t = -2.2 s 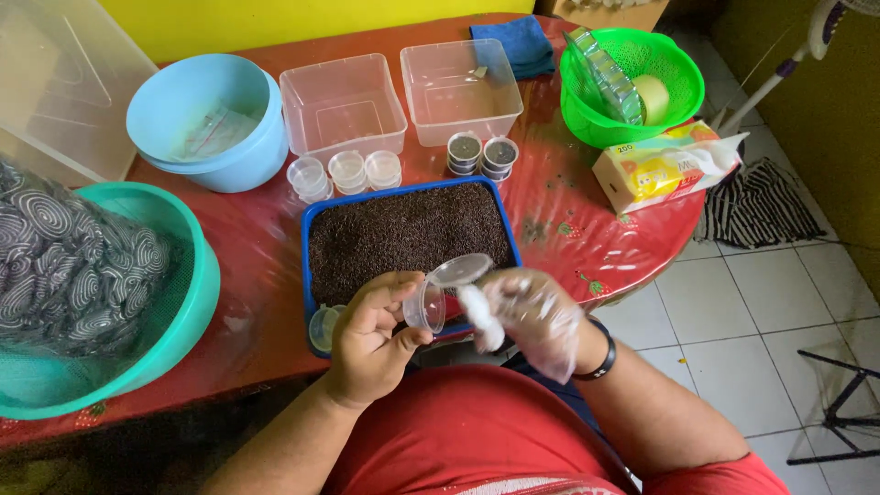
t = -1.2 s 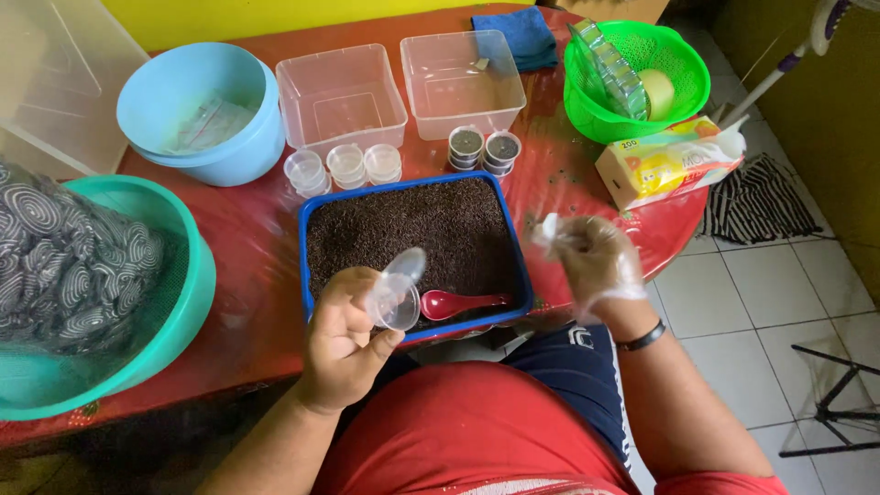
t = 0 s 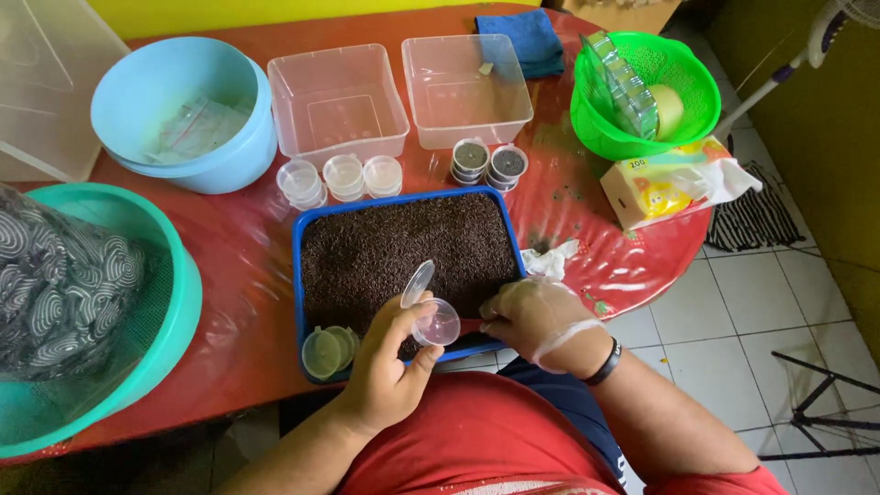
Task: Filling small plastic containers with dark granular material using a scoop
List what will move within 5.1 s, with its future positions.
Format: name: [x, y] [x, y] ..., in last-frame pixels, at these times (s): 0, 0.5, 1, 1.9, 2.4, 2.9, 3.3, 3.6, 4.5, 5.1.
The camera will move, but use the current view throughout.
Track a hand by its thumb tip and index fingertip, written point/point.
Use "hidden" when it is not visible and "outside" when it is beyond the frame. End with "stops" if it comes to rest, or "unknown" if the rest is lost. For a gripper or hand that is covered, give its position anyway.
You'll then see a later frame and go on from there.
small clear plastic cup with hinged lid: [433, 319] [431, 311] [410, 304] [413, 307] [426, 312] stops
red plastic spoon: [469, 326] [466, 319] [447, 324] [471, 290] [460, 307] [491, 308] [491, 294] [490, 295] [480, 304] [479, 291]
left hand: [436, 344]/[432, 309] [436, 337]/[428, 305] [409, 334]/[402, 287] [422, 331]/[411, 288] [436, 329]/[422, 284] stops
right hand: [484, 328]/[486, 321] [479, 323]/[491, 322] [462, 320]/[459, 309] [492, 278]/[481, 275] [490, 294]/[481, 295] [501, 297]/[504, 291] [501, 282]/[502, 279] [504, 287]/[503, 279] [486, 291]/[488, 287] [495, 281]/[491, 272]

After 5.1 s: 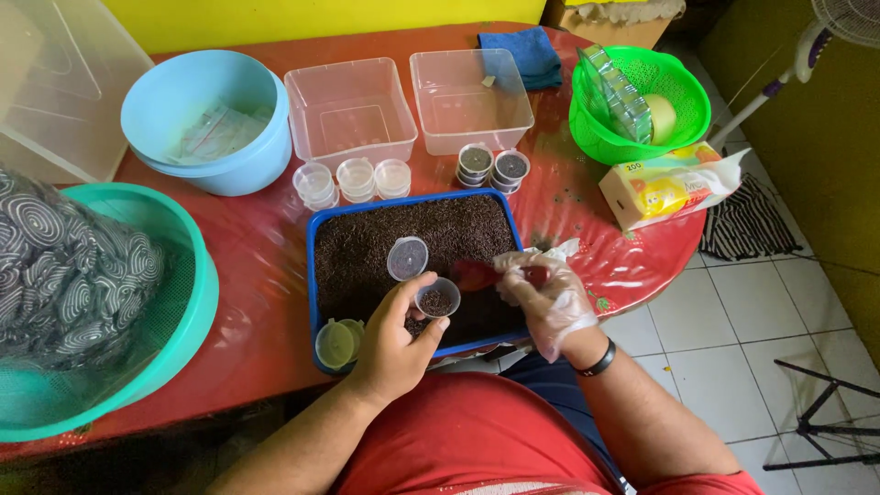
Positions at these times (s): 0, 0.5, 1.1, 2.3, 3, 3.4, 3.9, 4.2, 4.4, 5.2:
red plastic spoon: [487, 275] [510, 270] [510, 277] [512, 275] [499, 264] [495, 268] [504, 284] [500, 280] [499, 278] [482, 285]
right hand: [501, 272]/[496, 264] [530, 269]/[527, 266] [522, 269]/[523, 269] [526, 267]/[528, 267] [510, 262]/[512, 254] [520, 271]/[518, 263] [522, 279]/[523, 271] [510, 271]/[514, 270] [509, 270]/[511, 265] [509, 298]/[503, 291]

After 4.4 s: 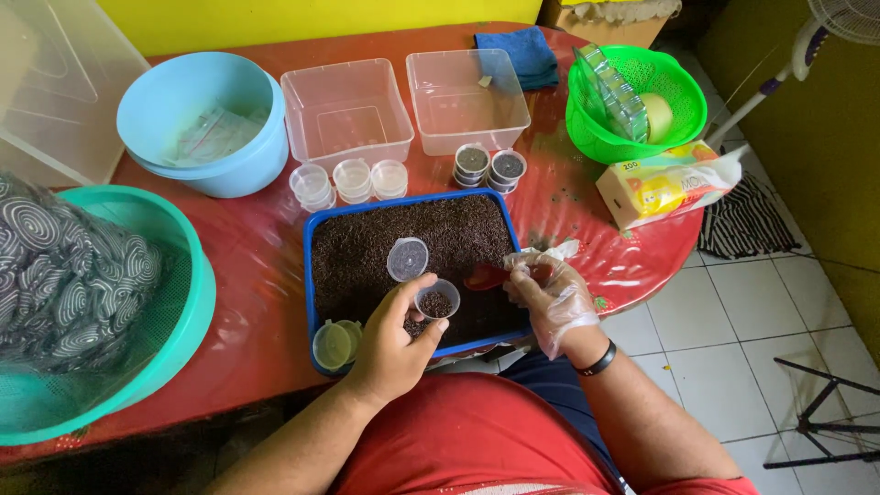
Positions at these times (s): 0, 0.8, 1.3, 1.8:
red plastic spoon: [496, 278] [478, 285] [486, 294] [488, 281]
right hand: [506, 270]/[508, 264] [505, 297]/[499, 290] [499, 283]/[497, 283] [500, 276]/[499, 272]

